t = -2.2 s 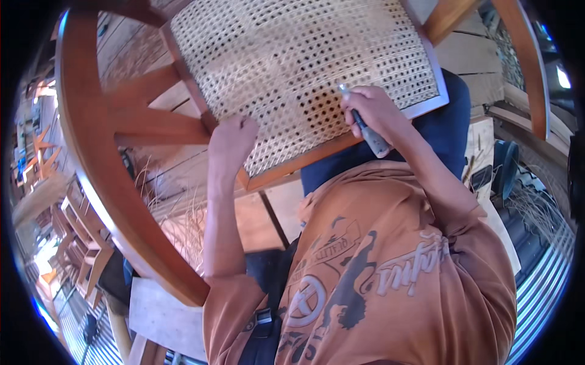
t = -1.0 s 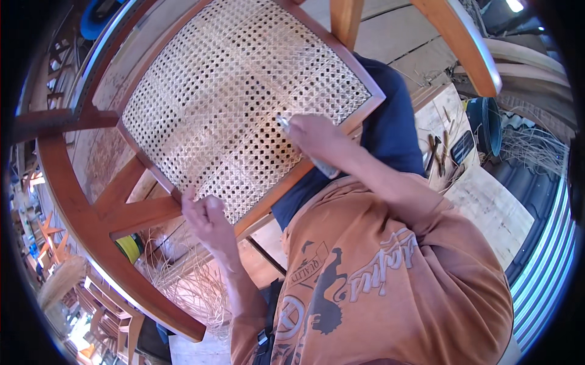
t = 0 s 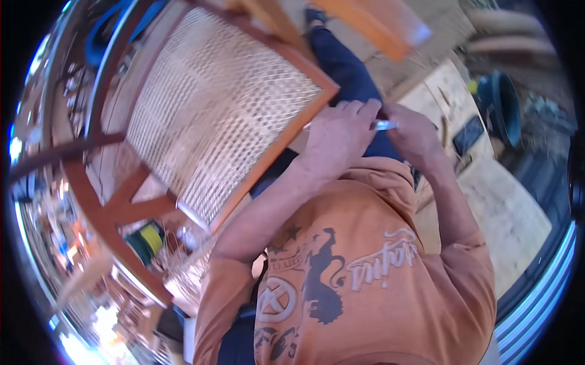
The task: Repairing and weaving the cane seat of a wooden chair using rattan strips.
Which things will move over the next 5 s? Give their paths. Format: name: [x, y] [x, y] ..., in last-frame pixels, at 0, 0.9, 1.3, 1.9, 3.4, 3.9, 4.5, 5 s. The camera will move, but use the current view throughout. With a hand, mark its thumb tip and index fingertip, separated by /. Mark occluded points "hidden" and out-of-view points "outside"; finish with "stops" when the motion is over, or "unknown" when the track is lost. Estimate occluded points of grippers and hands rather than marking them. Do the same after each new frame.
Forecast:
small knife with dark handle: [377, 126] [202, 126] [227, 120] [278, 110] [268, 66] hidden hidden hidden
thin rattan strip: [307, 126] [326, 72] [331, 76] [295, 100] [279, 56] hidden hidden hidden
left hand: [365, 125]/[365, 117] [207, 130]/[204, 133] [211, 135]/[206, 140] [283, 118]/[277, 125] [264, 73]/[258, 82] [269, 65]/[263, 69] [260, 61]/[256, 66] [262, 61]/[259, 67]
right hand: [386, 126]/[383, 119] [396, 54]/[398, 46] [404, 47]/[404, 40] [313, 97]/[310, 95] [293, 55]/[287, 50] [289, 46]/[282, 45] [286, 52]/[283, 47] [277, 37]/[273, 51]

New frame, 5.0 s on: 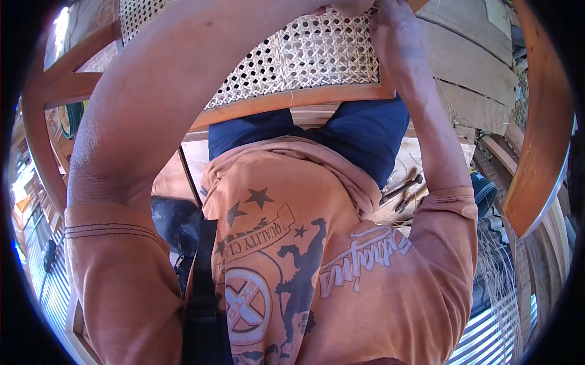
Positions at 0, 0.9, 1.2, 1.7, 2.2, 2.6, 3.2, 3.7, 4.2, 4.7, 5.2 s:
small knife with dark handle: hidden hidden [308, 4] [301, 3] [293, 2] [286, 2] [285, 7] [284, 10] [266, 6] [249, 4] [264, 14]
thin rattan strip: hidden outside [436, 22] [447, 28] [443, 34] [437, 27] [428, 17] [417, 16] [410, 13] [407, 12] [405, 13]
left hand: [352, 1]/[338, 2] outside/[216, 4] [293, 2]/[286, 3] [318, 6]/[309, 10] [235, 14]/[223, 17] [267, 4]/[261, 8] [287, 2]/[276, 9] [260, 11]/[251, 18] [288, 10]/[272, 12] [232, 9]/[223, 16] [246, 19]/[234, 20]
right hand: outside/[369, 3] outside [362, 4]/[369, 6] [374, 2]/[374, 14] outside outside [340, 1]/outside outside [308, 5]/[319, 0] outside [305, 0]/outside

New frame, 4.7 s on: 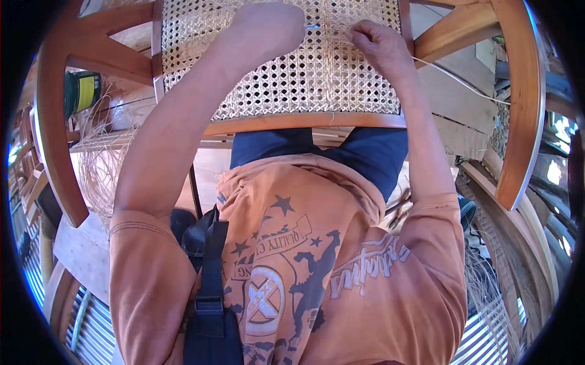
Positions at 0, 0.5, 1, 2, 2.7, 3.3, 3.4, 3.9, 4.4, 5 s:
small knife with dark handle: [310, 27] [317, 40] [317, 40] [319, 41] [256, 99] [278, 69] [281, 65] [300, 43] [330, 40] [309, 38]
thin rattan strip: [430, 64] [425, 62] [418, 60] [416, 58] [282, 45] [278, 64] [279, 56] [348, 47] [350, 40] [347, 41]
left hand: [296, 28]/[281, 31] [302, 40]/[288, 37] [309, 36]/[298, 31] [312, 43]/[297, 39] [262, 97]/[253, 106] [255, 134]/[252, 133] [241, 124]/[242, 128] [296, 46]/[285, 41] [326, 46]/[326, 38] [312, 44]/[295, 43]
right hand: [346, 35]/[349, 32] [350, 37]/[359, 37] [344, 39]/[352, 39] [332, 36]/[342, 35] [300, 43]/[298, 38] [107, 102]/[104, 103] [115, 95]/[110, 91] [409, 69]/[412, 57] [368, 51]/[367, 42] [366, 47]/[366, 40]

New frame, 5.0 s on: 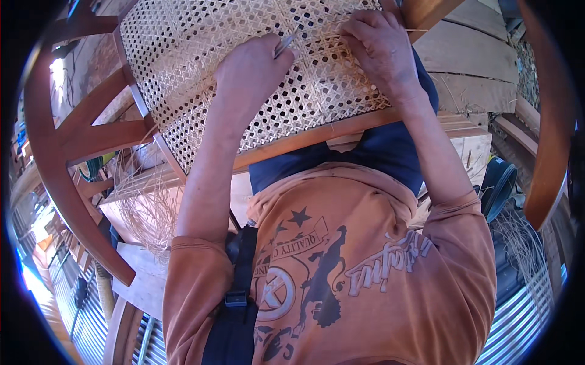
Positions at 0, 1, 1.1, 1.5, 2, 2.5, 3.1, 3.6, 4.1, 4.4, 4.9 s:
small knife with dark handle: [282, 46] [379, 55] [387, 62] [406, 104] [401, 99] [402, 98] [396, 95] [401, 96] stops
thin rattan strip: [320, 39] [294, 52] [294, 52] [279, 55] [251, 34] [256, 33] [237, 58] hidden hidden hidden [214, 85]
left hand: [287, 53]/[270, 56] [397, 29]/[385, 31] [405, 36]/[393, 40] [398, 26]/[388, 23] [394, 15]/[380, 11] [391, 33]/[373, 33] [376, 23]/[358, 33] [338, 17]/[335, 11] [374, 18]/[357, 23] [361, 33]/[350, 27] [376, 27]/[356, 22]
right hand: [348, 35]/[345, 26] [406, 72]/[398, 59] [405, 74]/[394, 60] [415, 102]/[402, 90] [409, 98]/[398, 87] [410, 95]/[398, 85] [402, 95]/[394, 85] [412, 91]/[397, 85] stops

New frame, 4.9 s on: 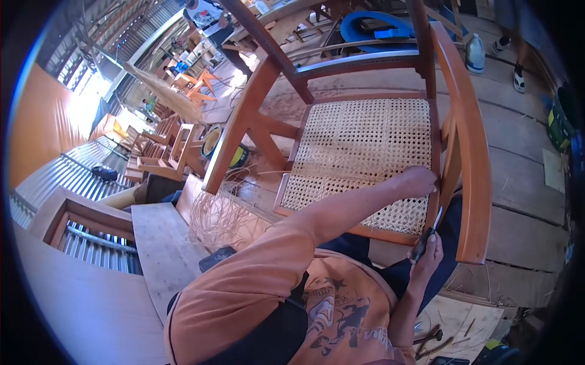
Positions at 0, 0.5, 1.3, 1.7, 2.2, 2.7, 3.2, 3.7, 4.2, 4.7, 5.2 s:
small knife with dark handle: [427, 237] [427, 239] [451, 206] [442, 198] [443, 204] [432, 208] [429, 220] [424, 233] [344, 226] [343, 219] [347, 219]
thin rattan strip: [334, 177] [332, 177] [340, 176] [330, 177] [377, 185] [373, 184] [351, 184] [350, 185] [330, 183] [314, 176] [333, 188]
left hand: [432, 191]/[424, 186] [438, 191]/[430, 190] [382, 182]/[381, 169] [376, 185]/[367, 183] [371, 182]/[359, 184] [366, 180]/[351, 179] [397, 197]/[403, 192] [394, 209]/[400, 197] [308, 206]/[307, 188] [306, 180]/[309, 173] [307, 185]/[302, 186]
right hand: [433, 235]/[426, 230] [437, 236]/[429, 229] [442, 212]/[444, 212] [435, 204]/[445, 191] [434, 208]/[444, 194] [431, 213]/[438, 195] [431, 194]/[439, 195] [421, 219]/[420, 231] [343, 207]/[339, 217] [342, 203]/[339, 212] [348, 210]/[344, 213]

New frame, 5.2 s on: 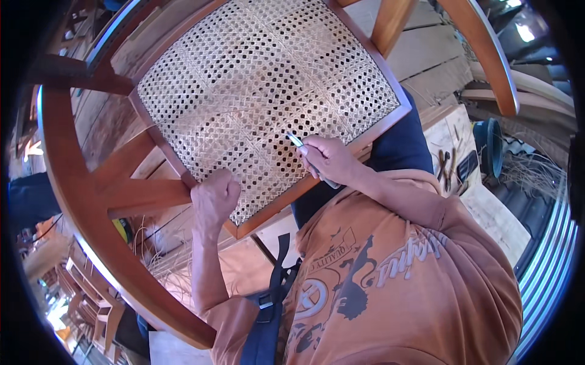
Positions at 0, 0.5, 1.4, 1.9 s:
small knife with dark handle: [311, 159] [389, 96] [393, 100] hidden
thin rattan strip: [261, 148] [282, 127] [288, 134] hidden
left hand: [229, 178]/[224, 185] [234, 180]/[231, 182] [231, 179]/[227, 180] [241, 176]/[238, 178]
right hand: [303, 150]/[300, 157] [381, 74]/[378, 85] [381, 81]/[378, 92] [378, 83]/[375, 89]

